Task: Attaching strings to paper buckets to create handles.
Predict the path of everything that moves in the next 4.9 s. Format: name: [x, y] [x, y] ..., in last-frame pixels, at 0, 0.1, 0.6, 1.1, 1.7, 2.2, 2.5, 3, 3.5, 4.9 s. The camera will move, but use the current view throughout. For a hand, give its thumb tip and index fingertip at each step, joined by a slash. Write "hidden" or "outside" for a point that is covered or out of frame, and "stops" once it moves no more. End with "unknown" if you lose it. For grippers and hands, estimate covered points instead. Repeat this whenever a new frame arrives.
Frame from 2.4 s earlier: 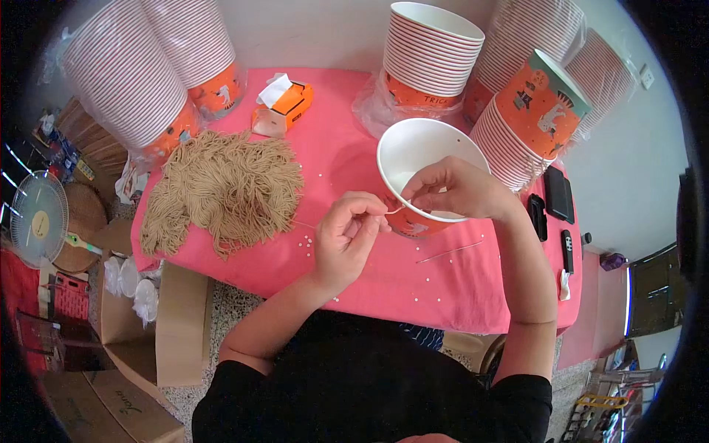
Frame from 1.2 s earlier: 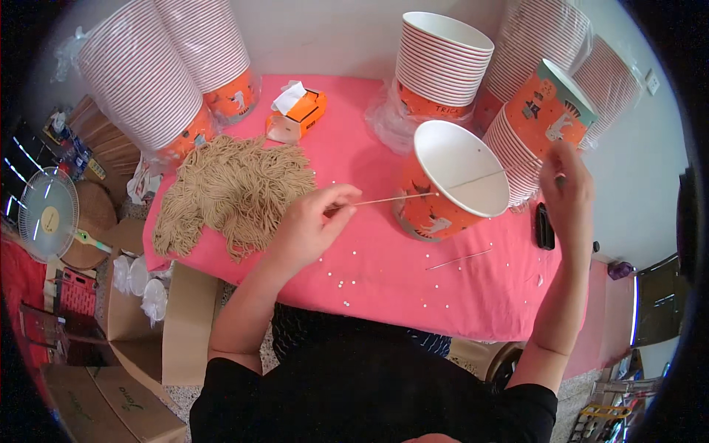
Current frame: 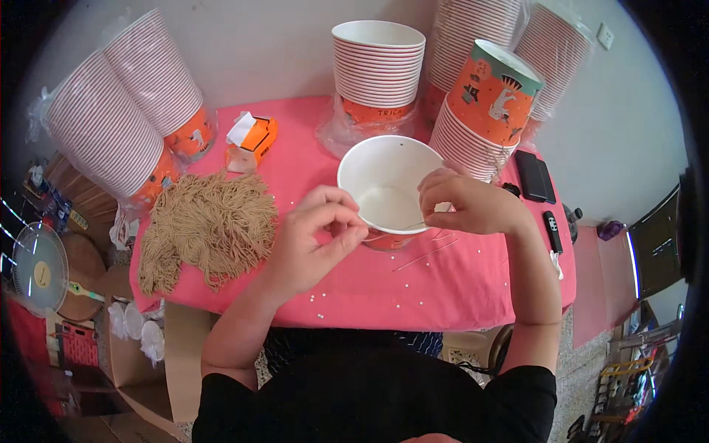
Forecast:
piece of tan twine: [399, 230] [374, 247] [391, 220] [389, 220] [388, 237] [382, 239] [383, 241] [381, 239] [372, 236] [395, 211]
left hand: [361, 232]/[362, 227] [357, 216]/[358, 213] [388, 219]/[392, 217] [380, 218]/[383, 228] [378, 226]/[386, 220] [373, 229]/[371, 220] [373, 224]/[370, 218] [369, 223]/[368, 221] [357, 218]/[365, 224] [381, 219]/[383, 212]
right hand: [432, 222]/[433, 217] [430, 217]/[433, 213] [406, 202]/[405, 203] [412, 228]/[411, 215] [395, 223]/[395, 213] [386, 223]/[388, 224] [383, 217]/[385, 223] [380, 217]/[388, 219] [379, 229]/[383, 221] [414, 214]/[417, 204]

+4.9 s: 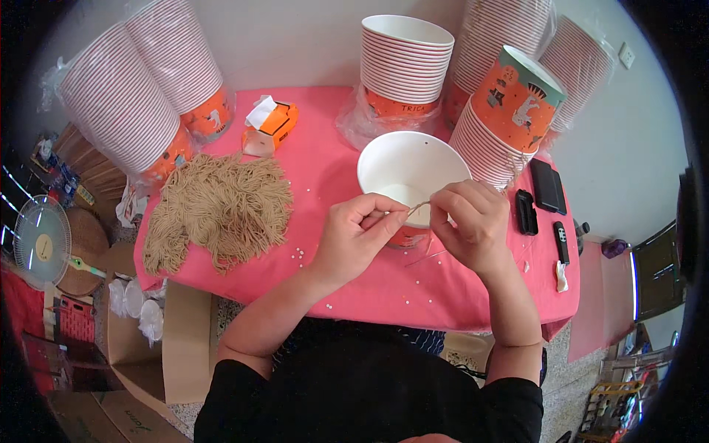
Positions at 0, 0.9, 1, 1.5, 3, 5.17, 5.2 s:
orange Halloween paper bucket: [412, 186] [412, 186] [412, 186] [416, 193] [387, 202] stops
piece of tan twine: [417, 207] [416, 216] [418, 211] [448, 188] [387, 174] [348, 185] [348, 185]
left hand: [403, 214]/[404, 207] [403, 223]/[400, 218] [404, 224]/[400, 219] [394, 237]/[391, 231] [372, 172]/[372, 168] [430, 188]/[426, 190] [430, 189]/[426, 190]
right hand: [435, 212]/[440, 202] [427, 216]/[427, 224] [436, 206]/[435, 216] [516, 131]/[505, 148] [402, 198]/[394, 194] [444, 194]/[440, 193] [443, 194]/[440, 193]

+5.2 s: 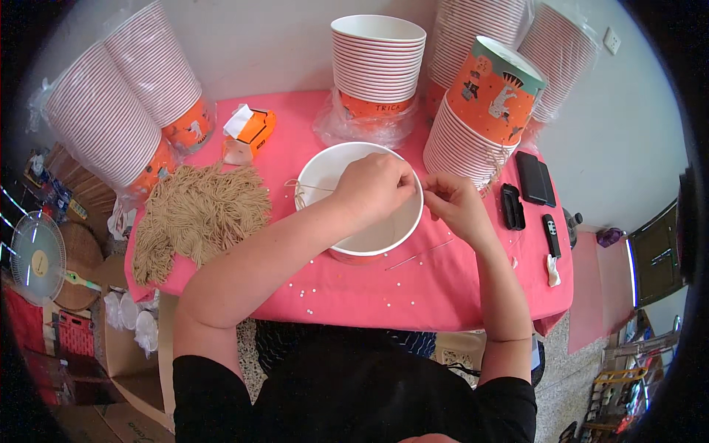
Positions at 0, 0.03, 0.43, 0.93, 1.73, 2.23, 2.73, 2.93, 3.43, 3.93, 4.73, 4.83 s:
orange Halloween paper bucket: [360, 206] [360, 206] [360, 206] [354, 206] [315, 195] [304, 207] [298, 214] [299, 216] [296, 217] [301, 217] stops
piece of tan twine: [323, 189] [323, 190] [415, 194] [405, 193] [345, 207] [301, 189] [310, 205] [308, 204] [306, 208] [305, 212] stops
left hand: [407, 188]/[403, 190] [407, 189]/[403, 190] [385, 201]/[393, 183] [370, 181]/[371, 176] [342, 211]/[344, 214] [309, 214]/[317, 219] [300, 226]/[313, 239] [296, 229]/[306, 242] [300, 241]/[304, 231] [299, 253]/[301, 236] [301, 255]/[301, 254] [300, 254]/[300, 254]
right hand: [422, 194]/[418, 192] [422, 193]/[418, 192] [444, 195]/[446, 196] [451, 209]/[450, 212] [387, 230]/[386, 220] [341, 214]/[341, 203] [325, 223]/[288, 199] [322, 224]/[287, 210] [328, 221]/[322, 213] [322, 250]/[324, 243] [331, 251]/[331, 244] [334, 253]/[332, 245]

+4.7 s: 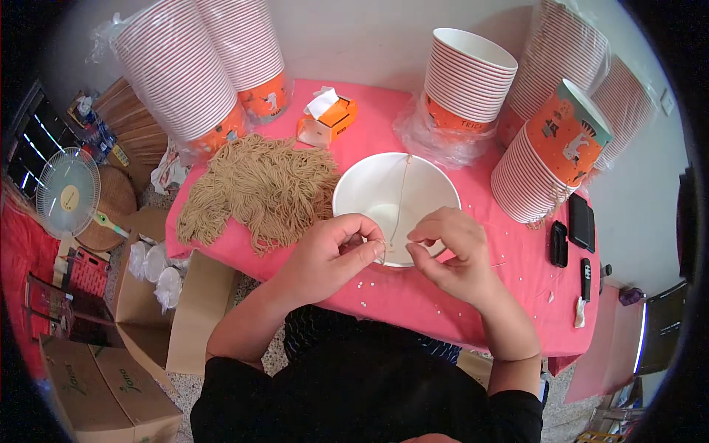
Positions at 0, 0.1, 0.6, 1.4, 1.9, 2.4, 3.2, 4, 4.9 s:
left hand: [381, 247]/[379, 246] [379, 247]/[377, 246] [381, 251]/[377, 250] [387, 250]/[385, 248] [389, 252]/[389, 248] [395, 252]/[398, 252] [393, 253]/[389, 246] [393, 250]/[397, 245] [386, 247]/[387, 245]
right hand: [409, 249]/[415, 243] [413, 251]/[417, 244] [402, 261]/[404, 257] [402, 261]/[400, 252] [403, 258]/[408, 250] [410, 265]/[415, 260] [405, 253]/[411, 243] [412, 255]/[420, 244] [412, 256]/[417, 259]

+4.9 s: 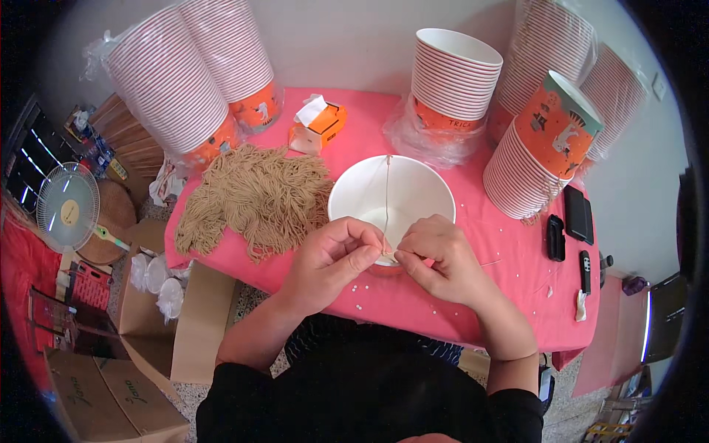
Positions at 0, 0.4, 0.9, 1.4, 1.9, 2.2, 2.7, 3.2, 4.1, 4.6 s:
orange Halloween paper bucket: [391, 213] [388, 215] [386, 221] [395, 225] [413, 227] [407, 240] [417, 247] [552, 167] [562, 121] [563, 125]
piece of tan twine: [387, 210] [383, 213] [389, 240] [396, 200] [406, 164] [368, 192] [434, 245] [489, 209] [552, 160] hidden
left hand: [374, 250]/[376, 248] [368, 241]/[370, 242] [377, 252]/[376, 245] [342, 239]/[339, 238] [369, 244]/[365, 206] [347, 223]/[352, 187] [364, 198]/[384, 181] [489, 115]/[523, 126] [574, 116]/[550, 73] [567, 132]/[548, 85]
right hand: [402, 258]/[407, 260] [403, 268]/[404, 263] [408, 247]/[408, 241] [435, 191]/[444, 185] [423, 159]/[427, 148] [438, 203]/[432, 197] [477, 245]/[475, 201] [585, 204]/[576, 202] [607, 93]/[587, 129] [602, 107]/[583, 138]

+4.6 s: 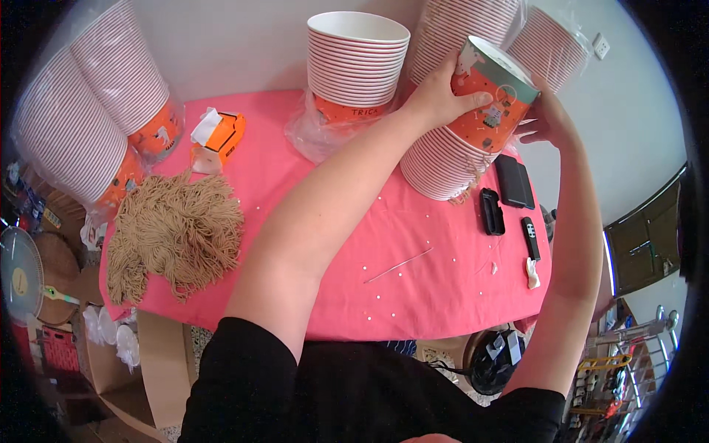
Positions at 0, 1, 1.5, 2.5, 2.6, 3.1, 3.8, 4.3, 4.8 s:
orange Halloween paper bucket: [359, 29] [342, 31] outside [337, 190] [335, 191] [323, 192] [308, 233] [310, 231] [322, 223]
piece of tan twine: hidden hidden hidden hidden hidden [294, 308] [236, 253] [261, 212] [301, 153]
left hand: [493, 104]/[468, 56] [254, 290]/[252, 274] [239, 280]/[233, 274] [223, 256]/[221, 255] [214, 257]/[212, 254] [281, 311]/[279, 306] [236, 264]/[235, 263] [258, 220]/[253, 211] [296, 163]/[288, 157]
right hand: [533, 73]/[512, 106] [356, 45]/[368, 48] outside [388, 218]/[391, 211] [381, 223]/[383, 215] [381, 223]/[377, 212] [381, 274]/[370, 263] [392, 220]/[386, 214] [368, 220]/[345, 208]

